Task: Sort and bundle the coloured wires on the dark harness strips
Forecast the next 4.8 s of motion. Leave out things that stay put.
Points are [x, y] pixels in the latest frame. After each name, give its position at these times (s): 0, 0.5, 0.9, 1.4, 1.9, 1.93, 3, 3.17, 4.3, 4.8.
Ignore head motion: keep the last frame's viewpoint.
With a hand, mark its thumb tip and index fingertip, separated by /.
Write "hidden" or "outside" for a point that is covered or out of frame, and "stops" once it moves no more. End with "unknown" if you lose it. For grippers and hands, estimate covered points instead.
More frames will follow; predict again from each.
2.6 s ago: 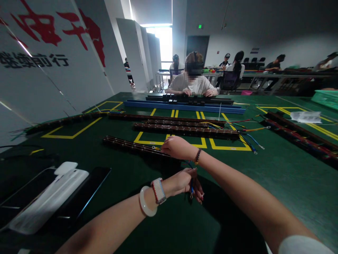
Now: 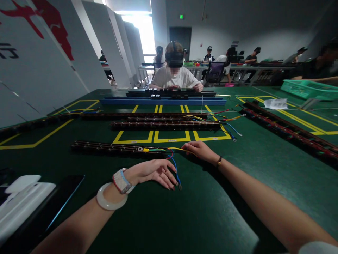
left hand: [172, 166]/[178, 173] [166, 149]/[167, 168] [167, 150]/[172, 177] [172, 153]/[182, 170] [178, 149]/[189, 157] [179, 149]/[189, 156] [182, 154]/[188, 157] [182, 155]/[186, 159] [180, 156]/[181, 159] [180, 156]/[188, 158]
right hand: [184, 146]/[182, 150] [184, 146]/[184, 153] [182, 151]/[181, 154] [181, 151]/[180, 156] [182, 153]/[182, 158] [182, 153]/[182, 158] [183, 159]/[184, 165] [182, 160]/[181, 165] [182, 169]/[176, 160] [184, 159]/[190, 165]

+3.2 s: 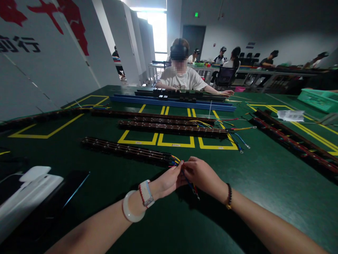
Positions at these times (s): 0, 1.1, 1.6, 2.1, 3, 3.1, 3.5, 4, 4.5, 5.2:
left hand: [185, 163]/[190, 168] [183, 163]/[184, 167] [184, 164]/[191, 168] [185, 163]/[192, 169] [184, 164]/[187, 167] [184, 164]/[187, 168] [185, 165]/[187, 170] [183, 162]/[185, 171] [183, 162]/[184, 174] [183, 162]/[186, 171]
right hand: [185, 169]/[184, 173] [184, 178]/[179, 168] [187, 168]/[193, 175] [182, 172]/[182, 181] [186, 171]/[193, 174] [186, 176]/[191, 177] [187, 187]/[183, 173] [198, 159]/[198, 161] [195, 152]/[195, 152] [189, 178]/[181, 175]

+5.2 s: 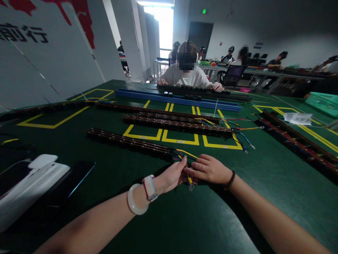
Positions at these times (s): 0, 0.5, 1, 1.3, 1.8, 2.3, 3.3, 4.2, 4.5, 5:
left hand: [188, 158]/[191, 167] [186, 158]/[191, 170] [190, 162]/[191, 173] [189, 160]/[191, 173] [188, 162]/[191, 170] [189, 166]/[185, 178] [178, 160]/[180, 177] [183, 151]/[193, 166] [186, 153]/[196, 161] [190, 158]/[194, 162]
right hand: [194, 174]/[185, 171] [198, 162]/[191, 159] [167, 143]/[164, 144] [158, 148]/[158, 149] [194, 160]/[191, 158] [195, 156]/[192, 156] [196, 154]/[192, 154] [194, 156]/[191, 157] [195, 157]/[192, 158] [189, 165]/[191, 168]

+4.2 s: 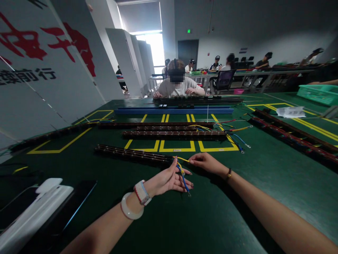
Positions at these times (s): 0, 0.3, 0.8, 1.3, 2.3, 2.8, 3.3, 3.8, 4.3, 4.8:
left hand: [177, 159]/[190, 173] [181, 161]/[192, 168] [185, 166]/[189, 168] [184, 167]/[189, 169] [185, 168]/[189, 177] [184, 168]/[188, 176] [182, 166]/[185, 176] [182, 166]/[189, 174] [182, 167]/[188, 175] [185, 167]/[190, 182]
right hand: [190, 163]/[189, 164] [190, 163]/[189, 165] [184, 173]/[188, 175] [181, 176]/[184, 179] [185, 180]/[192, 181] [189, 187]/[191, 186] [198, 156]/[198, 157] [194, 171]/[189, 165] [193, 174]/[186, 173] [162, 152]/[161, 152]

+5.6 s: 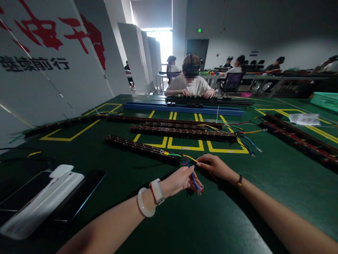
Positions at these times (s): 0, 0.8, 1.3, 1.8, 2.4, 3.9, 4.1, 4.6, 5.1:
left hand: [194, 166]/[196, 175] [188, 173]/[181, 186] [184, 167]/[187, 180] [185, 157]/[194, 176] [192, 161]/[199, 164] [193, 163]/[200, 163] [194, 164]/[200, 164] [195, 165]/[200, 171] [194, 165]/[199, 168]
right hand: [197, 163]/[195, 162] [197, 159]/[195, 161] [197, 159]/[196, 162] [197, 159]/[195, 162] [194, 162]/[194, 168] [195, 172]/[192, 169] [195, 173]/[192, 169] [198, 177]/[191, 168] [199, 175]/[207, 181]

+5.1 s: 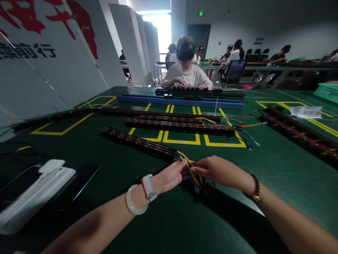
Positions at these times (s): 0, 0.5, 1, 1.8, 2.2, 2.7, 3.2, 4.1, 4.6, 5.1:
dark harness strip with coloured wires: [147, 146] [146, 145] [146, 145] [145, 144] [145, 141] [141, 139] [144, 141] [147, 138] [148, 140] [152, 142]
left hand: [188, 160]/[193, 163] [186, 158]/[190, 167] [187, 158]/[196, 165] [187, 160]/[194, 163] [187, 162]/[191, 166] [187, 161]/[192, 165] [188, 162]/[191, 168] [172, 156]/[181, 169] [181, 152]/[193, 161] [192, 157]/[195, 158]
right hand: [193, 170]/[202, 176] [199, 150]/[201, 153] [199, 151]/[200, 148] [196, 166]/[190, 167] [187, 151]/[184, 151] [161, 142]/[162, 143] [192, 154]/[190, 156] [193, 153]/[190, 155] [195, 150]/[194, 159] [191, 166]/[191, 164]

